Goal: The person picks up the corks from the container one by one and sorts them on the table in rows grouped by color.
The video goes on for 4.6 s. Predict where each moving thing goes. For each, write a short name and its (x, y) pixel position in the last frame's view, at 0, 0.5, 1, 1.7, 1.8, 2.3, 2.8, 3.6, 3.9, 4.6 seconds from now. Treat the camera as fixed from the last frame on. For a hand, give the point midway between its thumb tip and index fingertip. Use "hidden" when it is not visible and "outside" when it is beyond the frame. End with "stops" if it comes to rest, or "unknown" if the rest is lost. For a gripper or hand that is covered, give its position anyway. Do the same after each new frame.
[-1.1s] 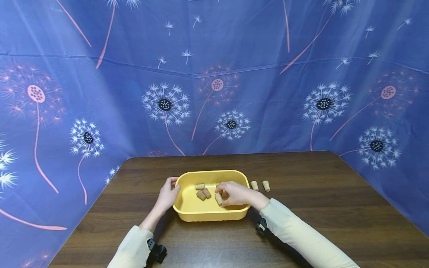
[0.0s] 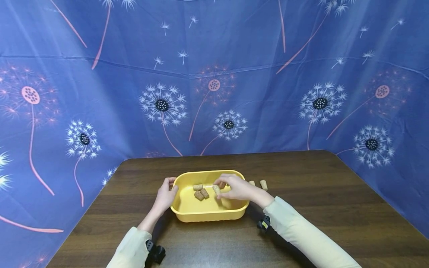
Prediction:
light beige cork: (217, 190) (221, 186) (224, 184) (232, 181) (234, 180) (243, 178) (252, 176) (265, 179) (269, 181) (275, 183)
right hand: (219, 193) (223, 189) (226, 187) (235, 183) (238, 182) (247, 181) (257, 179) (270, 182) (273, 183) (280, 184)

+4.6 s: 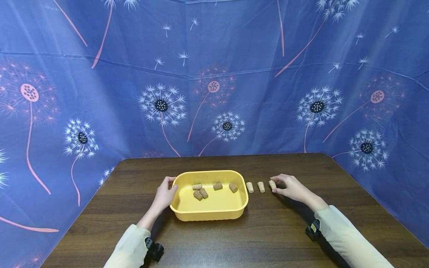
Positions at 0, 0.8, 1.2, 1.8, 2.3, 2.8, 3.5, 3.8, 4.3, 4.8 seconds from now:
right hand: (277, 186) (278, 187) (277, 188) (276, 187) (277, 187) (276, 182) (261, 177) (253, 177) (240, 176) (228, 178)

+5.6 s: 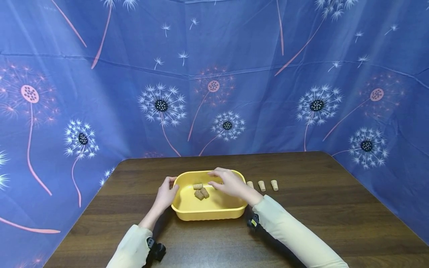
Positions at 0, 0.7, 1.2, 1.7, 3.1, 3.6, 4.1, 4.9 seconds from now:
light beige cork: (198, 186) (198, 186) (198, 186) (198, 186) (203, 192) (206, 192) (205, 194) (202, 196)
dark brown cork: (199, 195) (199, 195) (199, 195) (198, 195) (185, 209) stops
right hand: (212, 180) (205, 185) (202, 189) (201, 191) (205, 200) (208, 194) (206, 197) (204, 198)

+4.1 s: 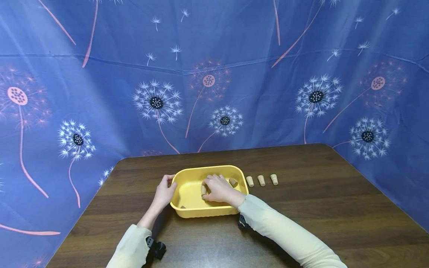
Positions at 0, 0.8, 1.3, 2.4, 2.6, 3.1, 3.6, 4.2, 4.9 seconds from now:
light beige cork: (204, 191) (201, 192) (199, 194) (209, 183) (211, 181) (219, 176) (229, 172) (239, 170) (252, 169)
right hand: (206, 194) (203, 195) (201, 196) (212, 185) (214, 182) (222, 178) (233, 173) (243, 171) (257, 170)

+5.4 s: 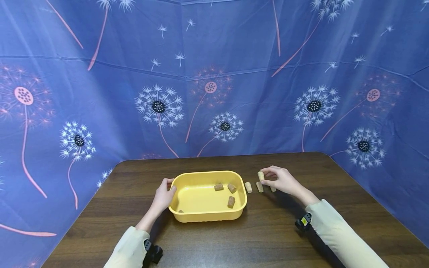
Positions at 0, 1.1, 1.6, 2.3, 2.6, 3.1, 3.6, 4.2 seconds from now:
light beige cork: (261, 176) (277, 180) (282, 182) (283, 185) (283, 185) (282, 184) stops
right hand: (266, 178) (283, 181) (287, 182) (288, 186) (287, 186) (287, 186) (289, 185) (286, 178)

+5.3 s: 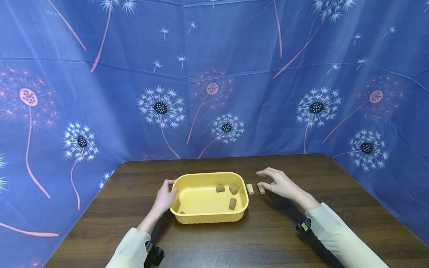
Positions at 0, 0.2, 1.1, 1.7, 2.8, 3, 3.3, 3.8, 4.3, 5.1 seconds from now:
right hand: (262, 180) (257, 181) (239, 188) (232, 193) (236, 207) (235, 208) (234, 206) (232, 206) stops

